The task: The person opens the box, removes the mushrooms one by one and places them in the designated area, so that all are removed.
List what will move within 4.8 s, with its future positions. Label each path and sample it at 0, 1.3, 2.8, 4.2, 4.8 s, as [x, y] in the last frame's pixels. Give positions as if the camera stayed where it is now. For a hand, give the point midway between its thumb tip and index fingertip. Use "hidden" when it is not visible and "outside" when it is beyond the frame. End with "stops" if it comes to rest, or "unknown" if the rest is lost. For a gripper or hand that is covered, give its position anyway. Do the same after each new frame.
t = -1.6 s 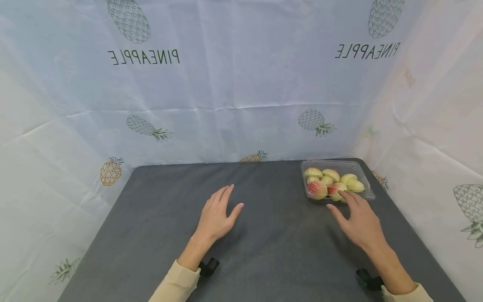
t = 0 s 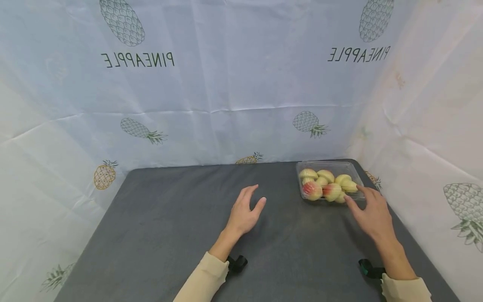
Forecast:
left hand: [262, 193] [288, 190] [302, 187] [309, 182] [306, 182]

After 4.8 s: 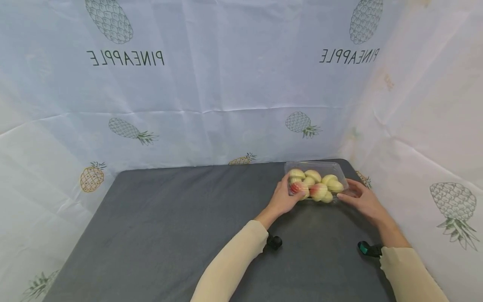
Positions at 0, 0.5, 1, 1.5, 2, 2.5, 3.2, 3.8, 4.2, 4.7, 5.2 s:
clear plastic clamshell box of mushrooms: [317, 182] [312, 184] [307, 184] [303, 184] [298, 185] [293, 186] [286, 188] [280, 189] [274, 191] [270, 192] [263, 193]
left hand: [298, 183] [293, 184] [288, 185] [284, 185] [279, 187] [273, 188] [267, 191] [259, 193] [254, 195] [249, 196] [241, 197]
right hand: [346, 188] [340, 189] [335, 188] [330, 189] [325, 189] [320, 191] [314, 192] [306, 194] [301, 195] [297, 196] [290, 197]

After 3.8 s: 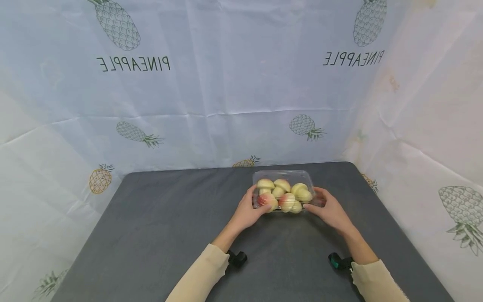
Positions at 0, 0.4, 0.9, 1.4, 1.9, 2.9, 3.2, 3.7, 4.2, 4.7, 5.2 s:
clear plastic clamshell box of mushrooms: [284, 192] [278, 194] [274, 195] [267, 195] [261, 196] [255, 196] stops
left hand: [263, 196] [258, 197] [253, 198] [245, 200] [238, 200] [232, 200] [231, 199] stops
right hand: [311, 197] [306, 197] [301, 199] [294, 200] [288, 201] [281, 200] stops

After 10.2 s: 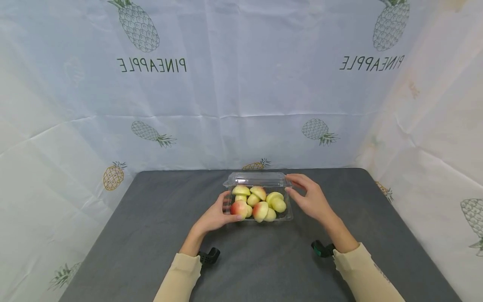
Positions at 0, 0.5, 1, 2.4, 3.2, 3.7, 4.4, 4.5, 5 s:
right hand: [287, 185] [288, 178] [288, 173] [291, 162] [289, 161] [286, 166] [286, 173] [286, 174] [285, 177]

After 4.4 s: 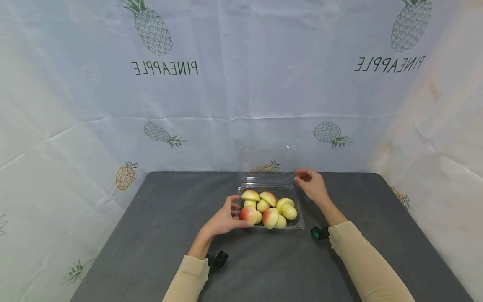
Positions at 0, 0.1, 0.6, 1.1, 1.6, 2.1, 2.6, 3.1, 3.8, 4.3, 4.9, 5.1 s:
right hand: [297, 176] [296, 177] [295, 181] [296, 183] [296, 184] [297, 186] [301, 189] [301, 194] [291, 202] [287, 206] [280, 208] [279, 208]

